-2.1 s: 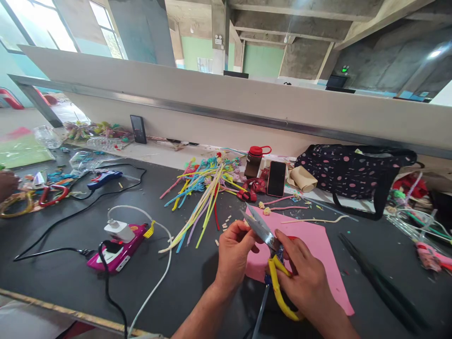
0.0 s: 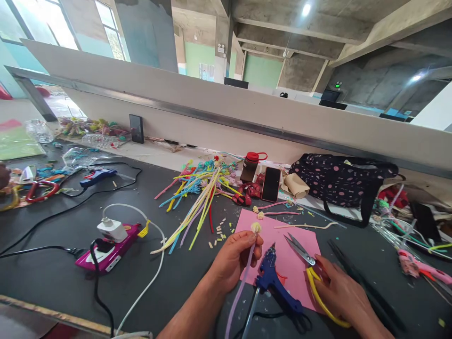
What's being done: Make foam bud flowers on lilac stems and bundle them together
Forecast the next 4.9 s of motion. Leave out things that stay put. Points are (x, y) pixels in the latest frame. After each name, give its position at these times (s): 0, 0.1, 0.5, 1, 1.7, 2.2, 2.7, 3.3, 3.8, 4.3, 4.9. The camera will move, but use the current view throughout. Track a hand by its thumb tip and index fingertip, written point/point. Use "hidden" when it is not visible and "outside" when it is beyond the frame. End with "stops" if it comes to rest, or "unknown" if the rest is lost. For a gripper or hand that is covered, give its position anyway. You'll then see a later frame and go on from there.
cream foam bud flower on lilac stem: (245, 274) (247, 270) (249, 279) (265, 263) (237, 261) (247, 279) (250, 282) (257, 289) (254, 279) (258, 271) (258, 273)
left hand: (256, 235)/(261, 244) (257, 236)/(262, 245) (267, 248)/(271, 257) (274, 257)/(277, 262) (249, 231)/(249, 241) (270, 249)/(270, 261) (272, 254)/(269, 260) (273, 264)/(272, 262) (261, 239)/(260, 246) (258, 234)/(257, 238) (260, 235)/(260, 240)
right hand: (316, 272)/(315, 257) (317, 274)/(315, 256) (317, 276)/(313, 258) (318, 277)/(316, 256) (293, 262)/(287, 250) (275, 258)/(267, 232) (271, 257)/(265, 242) (272, 260)/(266, 249) (268, 256)/(266, 256) (255, 257)/(256, 263) (256, 257)/(257, 265)

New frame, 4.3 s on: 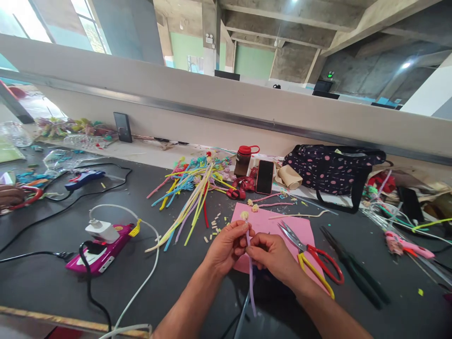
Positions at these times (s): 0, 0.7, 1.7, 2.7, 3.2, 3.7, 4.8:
cream foam bud flower on lilac stem: (250, 261) (251, 263) (232, 240) (215, 254) (237, 261) (250, 251) (245, 254)
left hand: (249, 226)/(249, 230) (251, 227)/(252, 232) (222, 212)/(223, 213) (217, 216)/(220, 219) (237, 223)/(237, 223) (245, 218)/(245, 221) (243, 223)/(241, 230)
right hand: (247, 248)/(249, 254) (248, 248)/(250, 255) (283, 268)/(279, 266) (236, 227)/(233, 230) (252, 223)/(247, 219) (248, 217)/(247, 219) (246, 222)/(247, 226)

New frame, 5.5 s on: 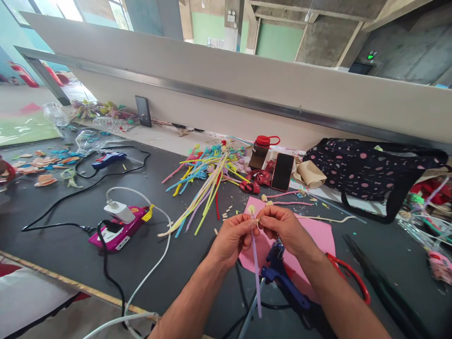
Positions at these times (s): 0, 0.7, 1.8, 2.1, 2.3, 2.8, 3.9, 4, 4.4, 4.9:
cream foam bud flower on lilac stem: (256, 258) (255, 258) (249, 260) (240, 258) (250, 269) stops
blue hot glue gun: (277, 268) (277, 268) (277, 267) (320, 254) (327, 261) (302, 260) (300, 258) stops
right hand: (260, 218)/(260, 222) (260, 221)/(261, 225) (288, 287)/(290, 276) (319, 270)/(307, 259) (328, 277)/(301, 263) (300, 287)/(282, 269) (298, 282)/(289, 288) (298, 283)/(289, 287) (298, 283)/(292, 296) (300, 282)/(288, 280)

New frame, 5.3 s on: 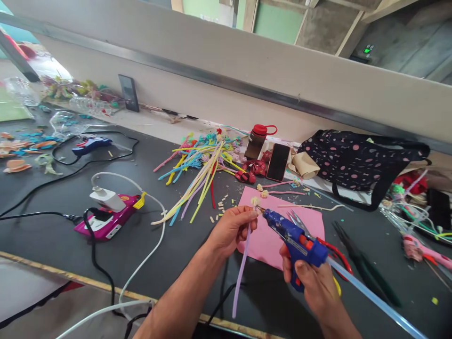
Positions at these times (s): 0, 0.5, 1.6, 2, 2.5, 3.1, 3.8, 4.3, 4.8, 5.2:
cream foam bud flower on lilac stem: (246, 250) (240, 250) (245, 261) (243, 261) (232, 255) stops
blue hot glue gun: (297, 243) (301, 238) (270, 253) stops
left hand: (258, 212)/(254, 222) (250, 210)/(246, 219) (261, 220)/(261, 227) (265, 223)/(264, 233) (268, 235)/(266, 245) (267, 237)/(270, 246) (267, 238)/(269, 246) (267, 236)/(270, 244) (268, 233)/(266, 243) (267, 233)/(266, 242)
right hand: (295, 261)/(286, 277) (292, 259)/(293, 246) (271, 223)/(265, 221) (285, 219)/(280, 221) (281, 226)/(277, 231) (280, 226)/(277, 232) (284, 227)/(280, 232) (282, 226)/(280, 233) (282, 224)/(276, 229) (289, 226)/(274, 224)

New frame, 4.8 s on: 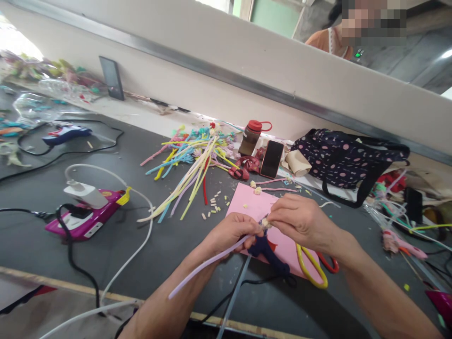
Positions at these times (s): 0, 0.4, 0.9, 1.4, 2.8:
cream foam bud flower on lilac stem: (223, 254) (223, 253) (226, 252) (245, 239) (236, 241)
left hand: (261, 230)/(259, 240) (261, 230)/(260, 239) (261, 224)/(261, 232) (248, 207)/(252, 210) (243, 203)/(246, 213)
right hand: (276, 221)/(270, 226) (282, 223)/(267, 221) (286, 223)/(273, 211) (251, 231)/(245, 230) (267, 261)/(269, 244)

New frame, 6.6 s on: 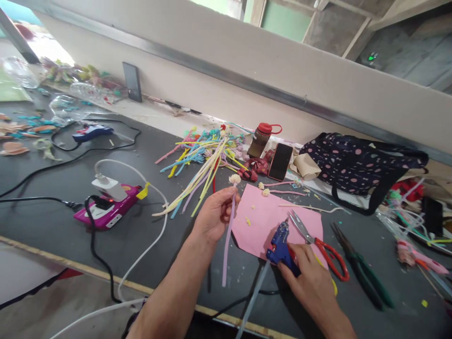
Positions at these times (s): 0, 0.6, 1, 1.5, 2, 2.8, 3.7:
cream foam bud flower on lilac stem: (230, 228) (207, 220) (202, 219) (203, 218) (231, 234) (263, 244) (264, 248)
small cream foam piece: hidden hidden hidden hidden (253, 211) (269, 213) (269, 214)
left hand: (237, 190)/(236, 198) (216, 182)/(214, 184) (210, 180)/(208, 182) (211, 182)/(211, 183) (241, 194)/(242, 202) (262, 209)/(261, 214) (267, 212)/(265, 221)
right hand: (283, 262)/(287, 246) (270, 232)/(263, 230) (230, 201)/(226, 203) (214, 213)/(216, 212) (258, 213)/(255, 217) (277, 218)/(270, 216) (278, 212)/(275, 208)

